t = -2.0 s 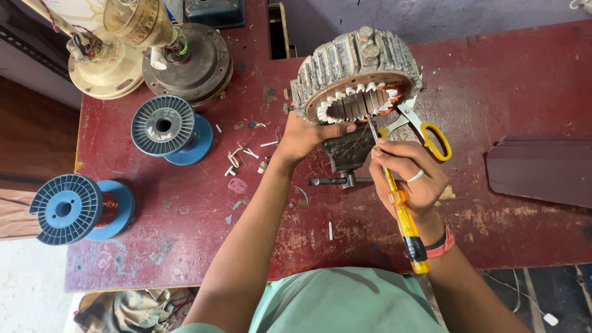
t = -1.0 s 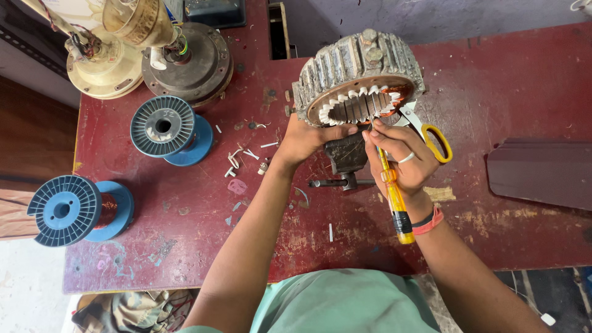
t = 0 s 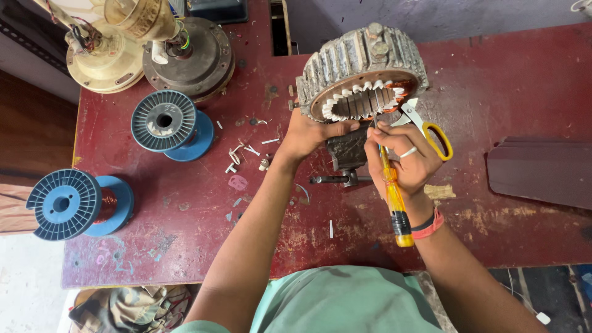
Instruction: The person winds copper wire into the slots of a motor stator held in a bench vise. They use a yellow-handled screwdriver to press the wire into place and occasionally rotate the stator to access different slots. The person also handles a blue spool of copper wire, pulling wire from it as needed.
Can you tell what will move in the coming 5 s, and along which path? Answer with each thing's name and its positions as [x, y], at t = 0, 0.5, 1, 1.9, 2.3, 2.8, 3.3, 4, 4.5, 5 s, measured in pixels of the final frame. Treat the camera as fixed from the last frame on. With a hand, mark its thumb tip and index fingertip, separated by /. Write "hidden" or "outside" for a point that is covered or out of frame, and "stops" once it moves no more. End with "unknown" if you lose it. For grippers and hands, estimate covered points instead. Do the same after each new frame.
yellow-handled screwdriver: [390, 179] [393, 195] [401, 201] [368, 181] [366, 175] [370, 183] [374, 189] [417, 194] [418, 184] [407, 177]
right hand: [371, 132]/[378, 133] [374, 143]/[382, 151] [376, 152]/[385, 154] [349, 136]/[357, 137] [350, 125]/[357, 131] [353, 133]/[359, 139] [354, 142]/[362, 149] [382, 142]/[393, 147] [382, 141]/[392, 142] [383, 153]/[392, 145]

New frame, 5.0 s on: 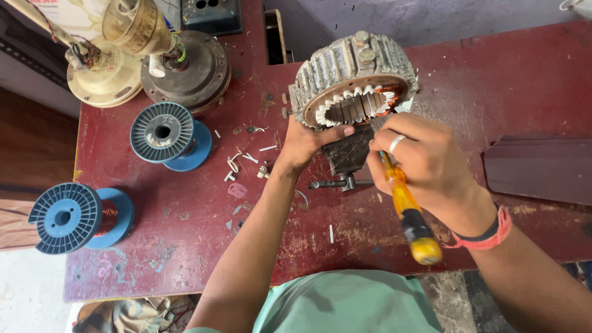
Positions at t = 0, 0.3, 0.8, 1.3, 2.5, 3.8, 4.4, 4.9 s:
yellow-handled screwdriver: [398, 183] [385, 203] [377, 209] [380, 210] [382, 209] [384, 179] [402, 220] [394, 211]
right hand: [375, 160]/[382, 152] [367, 175]/[370, 163] [362, 154]/[367, 161] [360, 155]/[368, 162] [365, 151]/[371, 160] [369, 133]/[373, 136] [369, 170]/[376, 172] [375, 174]/[377, 168]

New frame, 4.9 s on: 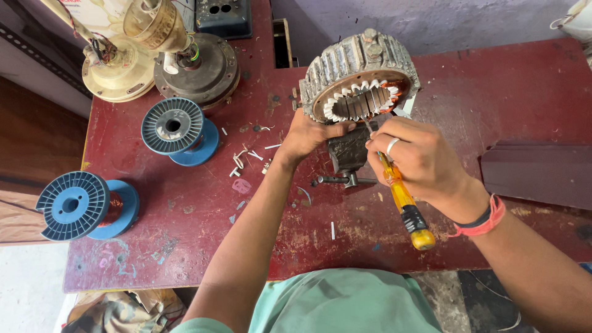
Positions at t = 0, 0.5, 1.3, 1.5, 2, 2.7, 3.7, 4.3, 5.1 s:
yellow-handled screwdriver: [395, 180] [391, 171] [466, 168] [435, 175] [435, 168] stops
thin copper wire strand: hidden hidden [364, 146] [364, 146] [364, 146] [335, 149] [373, 142] [377, 146] hidden
left hand: [352, 130]/[351, 107] [351, 129]/[350, 105] [336, 148]/[315, 97] [322, 187]/[313, 158] [338, 212]/[336, 182] [309, 161]/[339, 139] [359, 154]/[362, 147] [355, 151]/[353, 125] [342, 35]/[356, 62]
right hand: [376, 161]/[378, 154] [381, 161]/[387, 158] [432, 176]/[438, 168] [420, 187]/[434, 182] [367, 176]/[371, 156] [334, 162]/[334, 154] [387, 146]/[385, 138] [395, 136]/[384, 120] [383, 120]/[376, 97]

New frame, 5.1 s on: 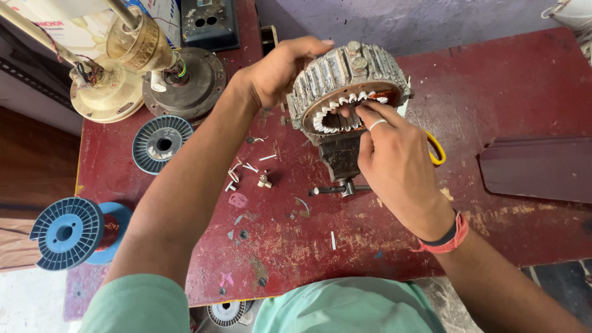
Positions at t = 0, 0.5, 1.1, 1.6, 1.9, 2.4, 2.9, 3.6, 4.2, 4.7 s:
thin copper wire strand: hidden hidden [355, 154] [338, 131] [347, 134] [352, 135] [357, 132] [363, 128] [365, 133] [369, 143]
left hand: [323, 45]/[339, 71] [331, 59]/[344, 77] [325, 65]/[335, 76] [321, 59]/[335, 69] [318, 49]/[338, 70] [311, 57]/[332, 66] [311, 68]/[332, 71] [322, 78]/[336, 85] [327, 84]/[337, 74] [323, 85]/[333, 79]
right hand: [370, 132]/[361, 109] [368, 127]/[358, 105] [363, 164]/[373, 139] [339, 135]/[343, 126] [348, 138]/[349, 134] [353, 143]/[354, 136] [356, 140]/[360, 131] [365, 130]/[368, 148] [365, 136]/[368, 154] [367, 149]/[371, 166]

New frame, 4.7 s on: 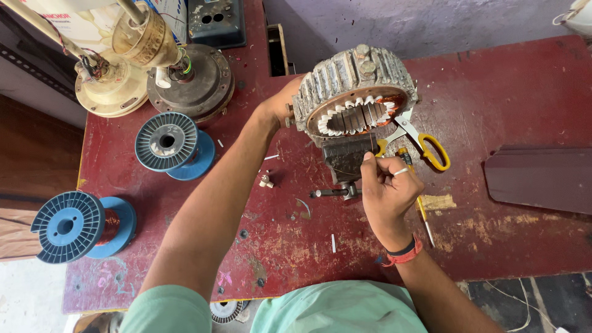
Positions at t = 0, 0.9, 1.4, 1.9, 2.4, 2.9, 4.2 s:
thin copper wire strand: [371, 148] [369, 153] [360, 173] [355, 173] [356, 166] [358, 174] [350, 133]
left hand: [327, 88]/[337, 83] [353, 143]/[343, 114] [354, 142]/[347, 113] [313, 152]/[288, 133] [343, 191]/[354, 175] [351, 169]/[347, 161] [326, 62]/[343, 75]
right hand: [369, 154]/[372, 170] [366, 162]/[371, 170] [352, 203]/[351, 209] [338, 223]/[339, 225] [333, 233]/[336, 230] [377, 183]/[382, 177] [351, 135]/[359, 127]

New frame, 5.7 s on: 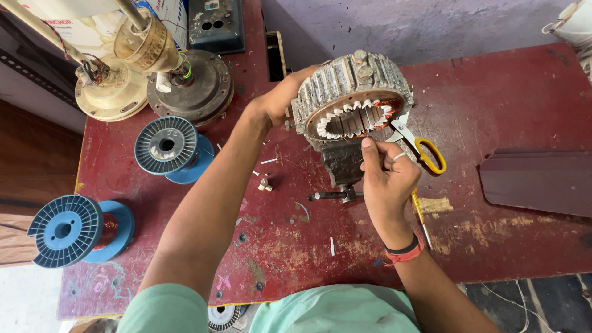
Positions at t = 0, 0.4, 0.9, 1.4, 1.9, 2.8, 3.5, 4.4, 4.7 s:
thin copper wire strand: [366, 137] [368, 142] [367, 150] [367, 147] [369, 154] [361, 155] [348, 157] stops
left hand: [320, 67]/[338, 73] [318, 72]/[336, 76] [287, 118]/[316, 78] [351, 141]/[341, 115] [349, 144]/[343, 119] [346, 145]/[340, 119] [344, 145]/[343, 123] [345, 144]/[344, 122] [346, 144]/[344, 118]
right hand: [366, 142]/[364, 148] [368, 149]/[366, 157] [368, 158]/[367, 167] [366, 153]/[365, 161] [370, 163]/[369, 173] [362, 164]/[362, 177] [352, 139]/[354, 143] [359, 136]/[358, 145] [369, 141]/[370, 146]

